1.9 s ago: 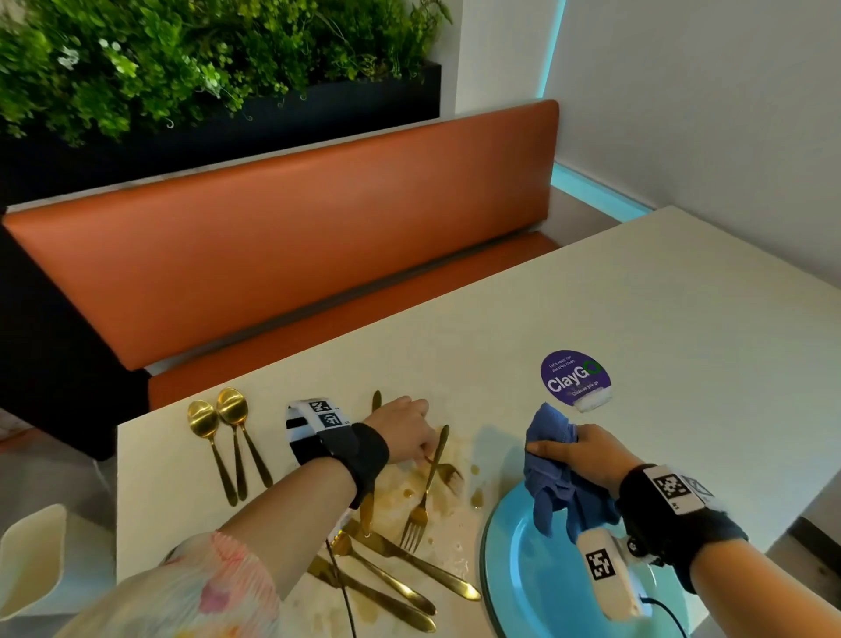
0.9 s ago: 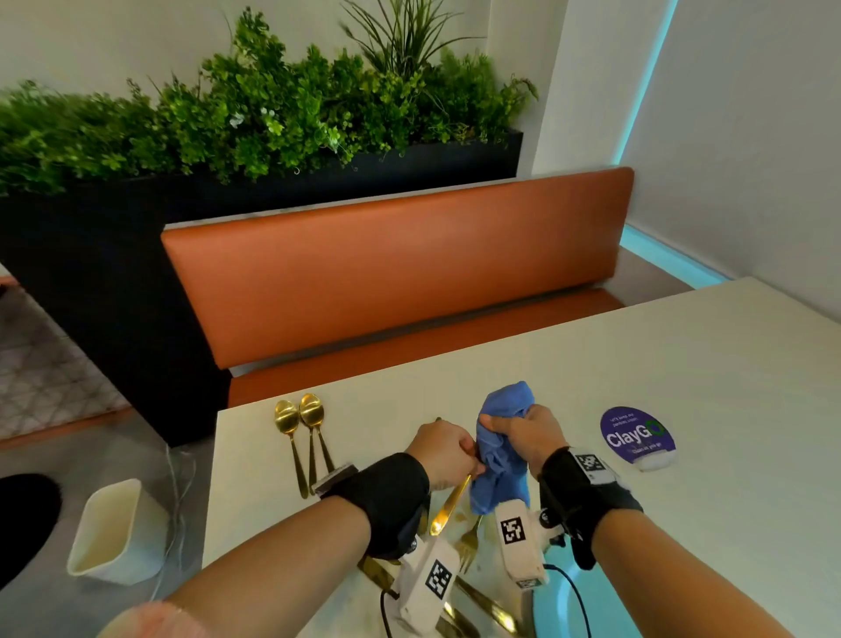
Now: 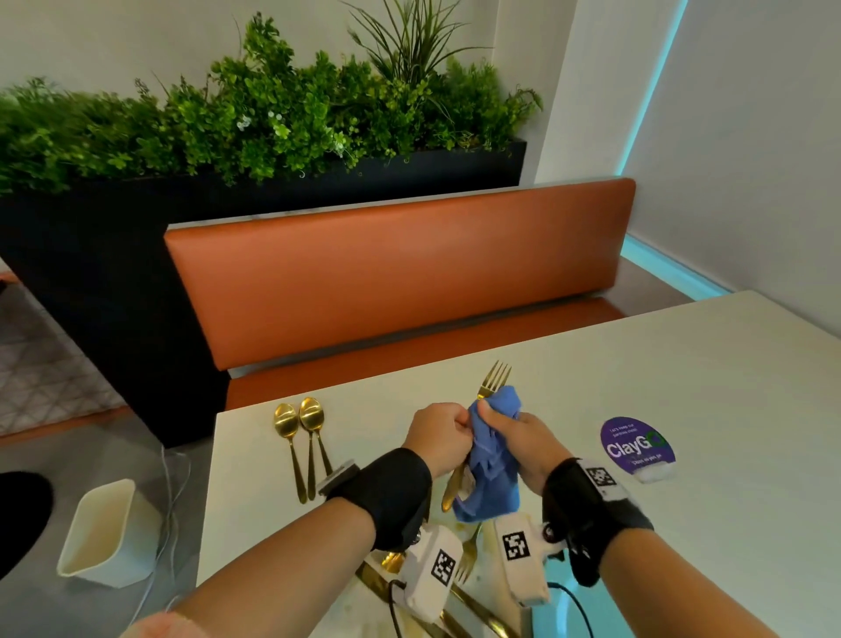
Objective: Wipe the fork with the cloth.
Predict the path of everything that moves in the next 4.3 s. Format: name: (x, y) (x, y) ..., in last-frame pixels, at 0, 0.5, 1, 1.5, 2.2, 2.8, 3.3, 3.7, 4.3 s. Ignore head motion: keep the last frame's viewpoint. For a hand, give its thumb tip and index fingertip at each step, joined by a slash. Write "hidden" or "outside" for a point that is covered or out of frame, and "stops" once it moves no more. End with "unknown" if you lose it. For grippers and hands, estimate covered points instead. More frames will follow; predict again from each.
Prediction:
blue cloth: (491, 458) (515, 414) (496, 472) (451, 484) (522, 474) (569, 486) (621, 531) (637, 545) (524, 481)
gold fork: (474, 434) (503, 405) (476, 403) (424, 419) (323, 428) (330, 436) stops
gold fork: (472, 543) (472, 543) (472, 543) (472, 543) (472, 543) (472, 543) (477, 537) (502, 533) (484, 463)
left hand: (467, 417)/(471, 427) (474, 449)/(481, 481) (477, 482)/(477, 488) (419, 421)/(424, 431) (332, 433)/(317, 445) (444, 447)/(443, 443) (479, 512)/(479, 519) (486, 509)/(488, 519) (495, 453)/(488, 453)
right hand: (474, 405)/(469, 428) (503, 365)/(499, 392) (467, 433)/(479, 452) (420, 452)/(434, 456) (493, 449)/(520, 463) (542, 450)/(571, 470) (590, 493)/(619, 517) (609, 509)/(631, 532) (528, 455)/(521, 455)

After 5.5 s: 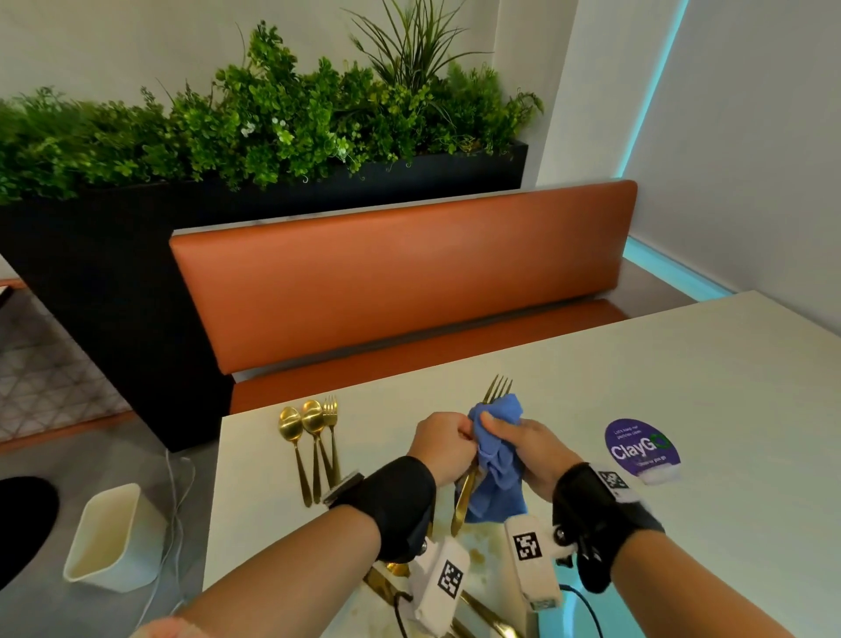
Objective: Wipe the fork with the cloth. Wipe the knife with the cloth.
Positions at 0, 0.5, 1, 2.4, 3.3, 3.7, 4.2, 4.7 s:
blue cloth: (497, 460) (525, 406) (505, 477) (552, 464) (599, 501) (595, 508) (589, 507) (529, 464)
gold fork: (477, 454) (512, 404) (501, 399) (333, 436) (347, 422) stops
gold knife: (430, 506) (430, 506) (430, 506) (430, 506) (428, 501) (438, 500) (450, 487) (506, 404)
left hand: (476, 428)/(477, 437) (479, 442)/(489, 465) (475, 471)/(472, 475) (338, 436)/(325, 448) (445, 457)/(442, 468) (441, 460)/(442, 464) (437, 452)/(435, 457) (486, 409)/(484, 405)
right hand: (478, 414)/(469, 432) (520, 359)/(512, 379) (482, 437)/(495, 459) (524, 440)/(540, 450) (570, 477)/(589, 490) (565, 479)/(584, 497) (560, 479)/(578, 495) (554, 420)/(530, 431)

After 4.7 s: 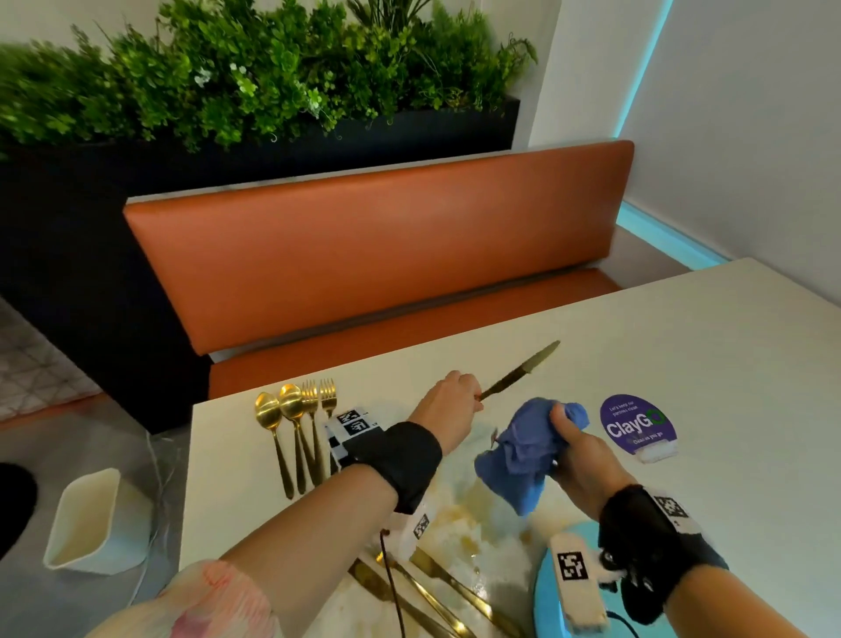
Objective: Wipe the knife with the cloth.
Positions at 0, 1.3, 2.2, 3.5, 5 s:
blue cloth: (526, 451) (536, 364) (523, 363) (449, 444) (511, 459)
gold knife: (499, 384) (498, 423) (509, 359) (427, 387) (286, 433)
left hand: (479, 393)/(477, 388) (498, 436)/(495, 439) (492, 414)/(495, 432) (415, 381)/(424, 389) (302, 431)/(305, 443)
right hand: (552, 404)/(527, 416) (521, 315)/(528, 338) (513, 306)/(512, 329) (414, 433)/(421, 440) (475, 443)/(495, 449)

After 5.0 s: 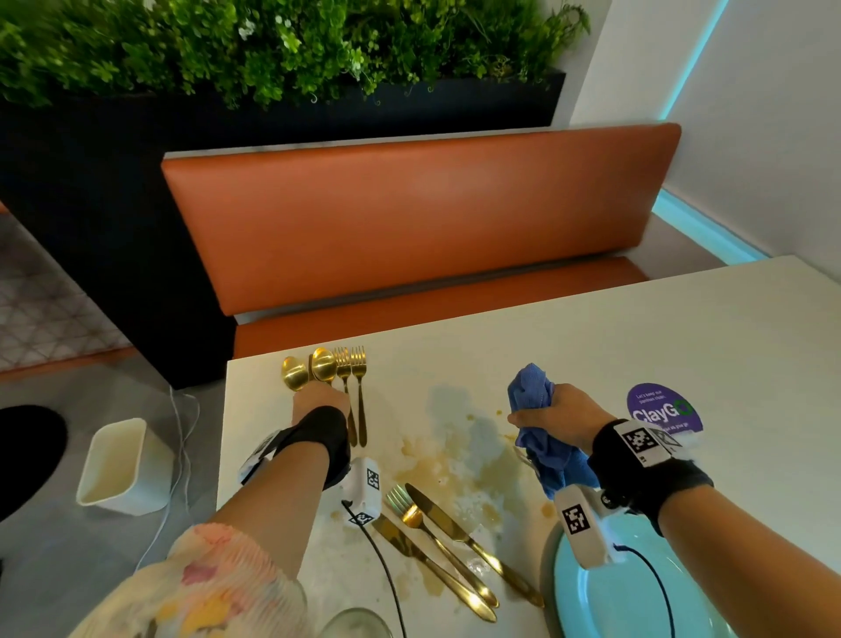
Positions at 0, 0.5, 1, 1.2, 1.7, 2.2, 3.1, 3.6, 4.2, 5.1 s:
blue cloth: (544, 434) (626, 489) (682, 525) (686, 528) (663, 535) (621, 471) (566, 372) (546, 355) (538, 364) (469, 425)
gold knife: (473, 543) (473, 543) (447, 517) (448, 499) (486, 472) (577, 399) (527, 382) (511, 360) (515, 361) (457, 345)
left hand: (335, 394)/(337, 405) (464, 484)/(455, 483) (487, 553)/(476, 549) (486, 545)/(474, 542) (503, 524)/(489, 510) (591, 459)/(569, 441) (483, 401)/(479, 401) (478, 381)/(473, 382) (490, 383)/(484, 383) (409, 365)/(411, 360)
right hand: (509, 416)/(528, 423) (583, 467)/(605, 470) (638, 511)/(661, 515) (643, 514)/(662, 519) (621, 509)/(632, 520) (632, 478)/(588, 441) (577, 329)/(565, 337) (559, 313)/(535, 319) (544, 322)/(524, 331) (442, 394)/(446, 403)

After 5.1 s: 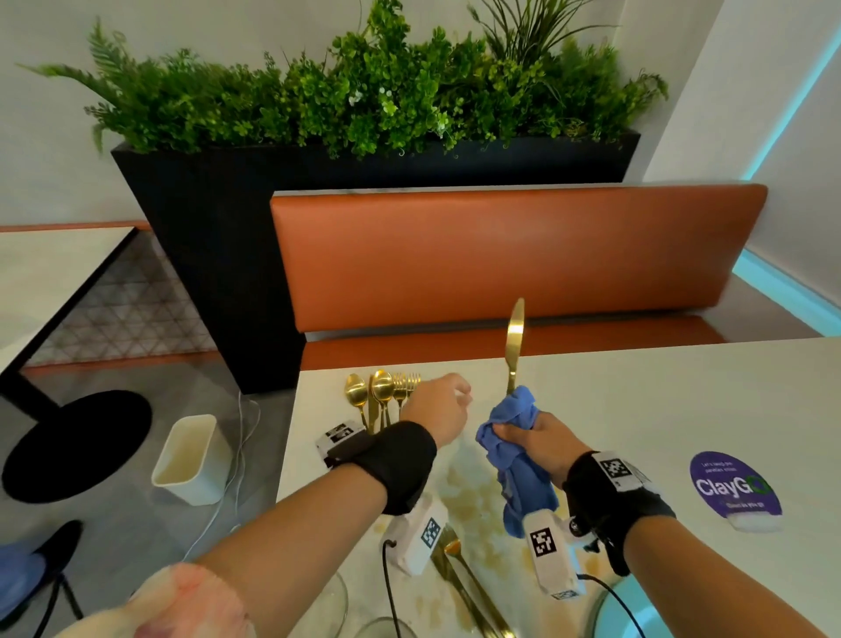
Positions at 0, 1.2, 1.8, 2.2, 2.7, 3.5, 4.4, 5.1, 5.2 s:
blue cloth: (516, 460) (529, 460) (607, 520) (718, 601) (693, 617) (599, 457) (558, 375) (535, 383) (521, 400)
gold knife: (511, 381) (372, 431) (375, 422) stops
gold fork: (473, 579) (473, 579) (473, 579) (478, 573) (483, 565) hidden (469, 373) (532, 359) (534, 355)
left hand: (465, 394)/(466, 390) (380, 432)/(365, 438) (464, 495)/(459, 488) (500, 528)/(490, 521) (502, 598)/(500, 619) (577, 445)/(567, 441) (468, 378)/(468, 381) (498, 395)/(491, 394) (501, 384)/(496, 381)
right hand: (493, 426)/(496, 435) (506, 447)/(511, 451) (574, 490)/(584, 501) (672, 558)/(696, 575) (645, 583)/(648, 586) (602, 396)/(598, 420) (584, 333)/(568, 350) (540, 335)/(525, 338) (516, 357)/(503, 360)

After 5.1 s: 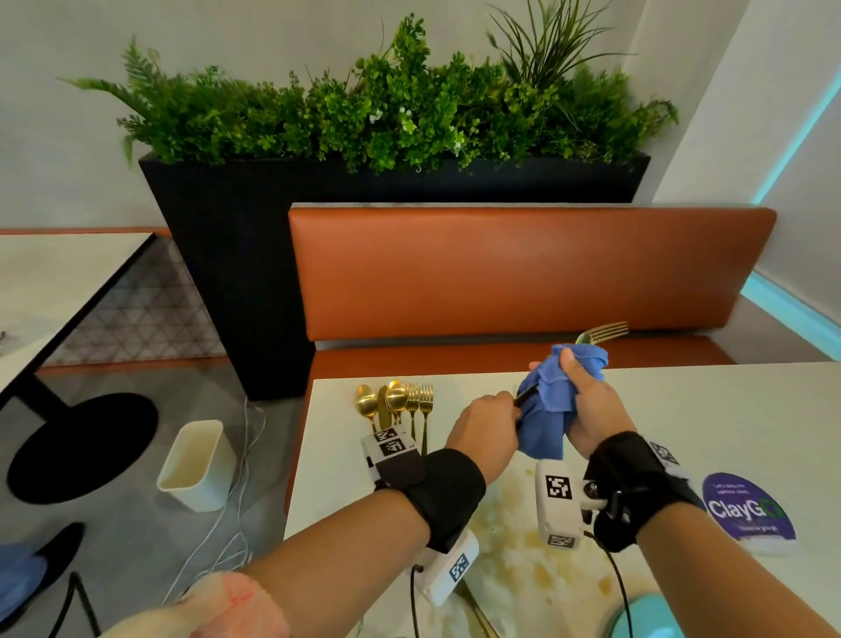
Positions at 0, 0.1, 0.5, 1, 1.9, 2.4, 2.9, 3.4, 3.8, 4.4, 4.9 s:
blue cloth: (552, 399) (538, 414) (532, 459) (469, 476) (561, 495) (630, 536) outside outside outside (646, 481) (623, 419)
gold fork: (549, 375) (552, 371) (539, 385) (465, 398) (401, 422) stops
gold knife: (474, 609) (474, 609) (474, 609) (474, 609) (474, 609) (474, 609) (463, 588) (471, 582) (535, 553) (668, 449) (580, 423)
left hand: (515, 409)/(507, 408) (518, 399)/(512, 395) (499, 402)/(499, 393) (461, 395)/(461, 405) (410, 427)/(404, 435) (459, 444)/(448, 443) (520, 616)/(518, 628) (506, 628)/(492, 616) (543, 599)/(523, 584) (621, 479)/(606, 458) (532, 426)/(530, 435)
right hand: (558, 351)/(543, 354) (534, 372)/(520, 375) (519, 418)/(517, 422) (450, 443)/(449, 446) (533, 465)/(542, 481) (595, 493)/(607, 516) (701, 590)/(728, 631) (711, 631)/outside (701, 597)/(704, 616) (643, 439)/(642, 428) (662, 380)/(665, 381)

